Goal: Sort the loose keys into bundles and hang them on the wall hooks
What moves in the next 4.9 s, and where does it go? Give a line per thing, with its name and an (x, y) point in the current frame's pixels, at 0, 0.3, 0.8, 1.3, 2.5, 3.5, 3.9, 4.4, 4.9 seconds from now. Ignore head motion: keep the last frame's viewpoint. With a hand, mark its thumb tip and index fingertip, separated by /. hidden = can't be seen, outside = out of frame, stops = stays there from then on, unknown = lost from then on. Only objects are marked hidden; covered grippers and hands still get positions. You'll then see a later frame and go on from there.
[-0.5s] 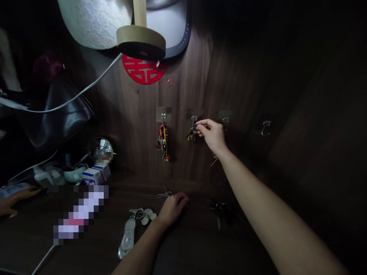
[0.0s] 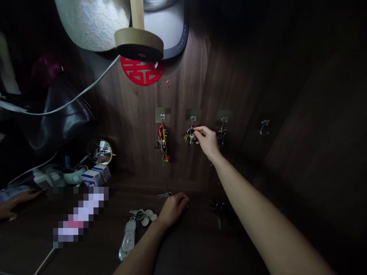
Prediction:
small silver keys on a ring: (165, 195) (165, 195) (165, 195) hidden (189, 201) (191, 197) (192, 196) (191, 196) (191, 200)
left hand: (187, 198)/(190, 204) (187, 199)/(190, 204) (188, 201)/(190, 206) (167, 194)/(171, 188) (189, 195)/(187, 195) (195, 205)/(193, 196) (192, 197)/(192, 203) (192, 196)/(192, 205) (190, 194)/(190, 205)
right hand: (195, 132)/(193, 131) (198, 140)/(196, 135) (204, 182)/(201, 180) (214, 192)/(209, 191) (195, 204)/(190, 194) (202, 196)/(199, 193) (202, 195)/(199, 195) (198, 199)/(196, 196) (199, 198)/(196, 201)

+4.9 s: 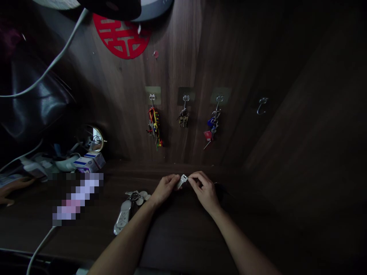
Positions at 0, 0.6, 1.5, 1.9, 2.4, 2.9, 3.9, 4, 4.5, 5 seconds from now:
small silver keys on a ring: (183, 180) (186, 181) (187, 180) (185, 181) (185, 184) (185, 183) (194, 117) (192, 115) (186, 117) (184, 118)
left hand: (182, 175)/(183, 185) (187, 180)/(190, 181) (185, 180)/(186, 179) (185, 178)/(184, 181) (184, 177)/(181, 184) (177, 171)/(180, 180) stops
right hand: (191, 178)/(188, 181) (190, 177)/(190, 179) (190, 176)/(190, 178) (188, 177)/(187, 180) (188, 178)/(186, 178) (187, 179)/(187, 182) (197, 109)/(197, 113) (193, 106)/(194, 110) (187, 108)/(188, 112) (190, 138)/(191, 141)

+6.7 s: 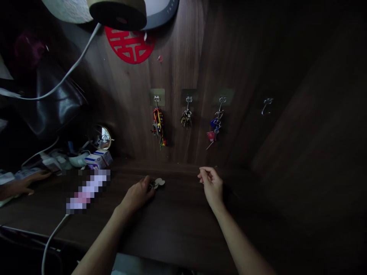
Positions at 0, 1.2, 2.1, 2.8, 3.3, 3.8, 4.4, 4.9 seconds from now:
bunch of silver keys: hidden (181, 188) (183, 179) (182, 176) (184, 179) (186, 181) (185, 182) (185, 185)
silver fob keychain with round tags: (155, 185) (168, 176) (147, 195) (147, 195) (147, 195) (147, 195) (147, 195) (166, 178)
left hand: (154, 189)/(154, 183) (177, 181)/(177, 177) (176, 176)/(180, 177) (180, 175)/(182, 176) (177, 173)/(180, 175) (182, 178)/(183, 179) (181, 179)/(183, 180) (168, 167)/(169, 170)
right hand: (202, 170)/(201, 170) (185, 188)/(182, 188) (190, 174)/(188, 173) (184, 180)/(185, 180) (190, 174)/(190, 177) (187, 176)/(187, 179) (187, 177)/(183, 176) (186, 176)/(186, 178)

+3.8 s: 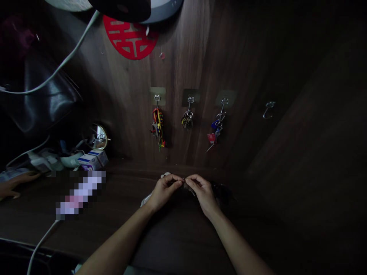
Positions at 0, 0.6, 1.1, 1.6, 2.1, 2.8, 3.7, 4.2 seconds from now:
bunch of silver keys: (185, 185) (184, 185) (185, 188) (195, 163) (193, 127) (184, 121) (187, 121) (187, 121)
silver fob keychain with round tags: (146, 200) (146, 200) (165, 181) (153, 196) stops
left hand: (182, 182)/(183, 182) (181, 183)/(182, 184) (168, 170)/(169, 173) (158, 166)/(159, 170) (158, 166)/(159, 169) (158, 166)/(159, 170) (154, 165)/(155, 167) (159, 172)/(161, 173)
right hand: (187, 180)/(186, 182) (187, 181)/(183, 179) (187, 180)/(186, 181) (198, 157)/(197, 158) (195, 114)/(196, 116) (185, 113)/(188, 117) (191, 172)/(196, 179) (186, 192)/(189, 198)

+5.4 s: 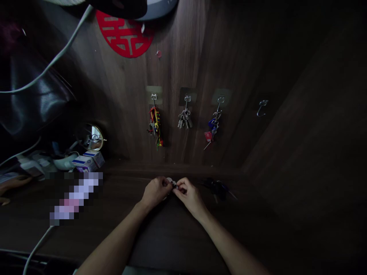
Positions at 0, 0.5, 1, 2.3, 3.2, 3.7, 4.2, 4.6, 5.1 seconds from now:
silver fob keychain with round tags: (171, 186) (169, 195) (169, 194) (183, 186) (182, 169) (186, 141) (185, 130) stops
left hand: (169, 184)/(169, 187) (175, 181)/(179, 178) (176, 178)/(176, 181) (188, 198)/(187, 183) (177, 178)/(175, 169) (173, 174)/(172, 172) (171, 172)/(171, 170) stops
right hand: (174, 189)/(177, 187) (181, 184)/(179, 181) (188, 177)/(186, 175) (188, 174)/(186, 176) (192, 151)/(190, 152) (197, 123)/(196, 125) (191, 107)/(191, 110) (189, 109)/(190, 113) (190, 114)/(192, 119)

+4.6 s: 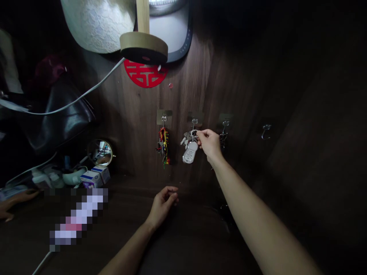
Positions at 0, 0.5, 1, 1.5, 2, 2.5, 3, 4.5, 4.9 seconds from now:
black-headed key bunch: (225, 213) (225, 213) (225, 213) (225, 213) (225, 213) (234, 216) (216, 218) (186, 214) (192, 231)
left hand: (178, 193)/(178, 191) (177, 193)/(176, 191) (177, 195)/(177, 192) (179, 200)/(179, 197) (182, 205)/(182, 203) (184, 209)/(184, 207) (187, 214)/(189, 211) (182, 199)/(180, 196) (191, 210)/(188, 209)
right hand: (197, 132)/(198, 135) (198, 137)/(200, 141) (201, 163)/(202, 166) (213, 199)/(214, 203) (240, 203)/(239, 207) (230, 214)/(225, 203) (213, 214)/(208, 212) (203, 215)/(198, 213) (196, 224)/(185, 214)

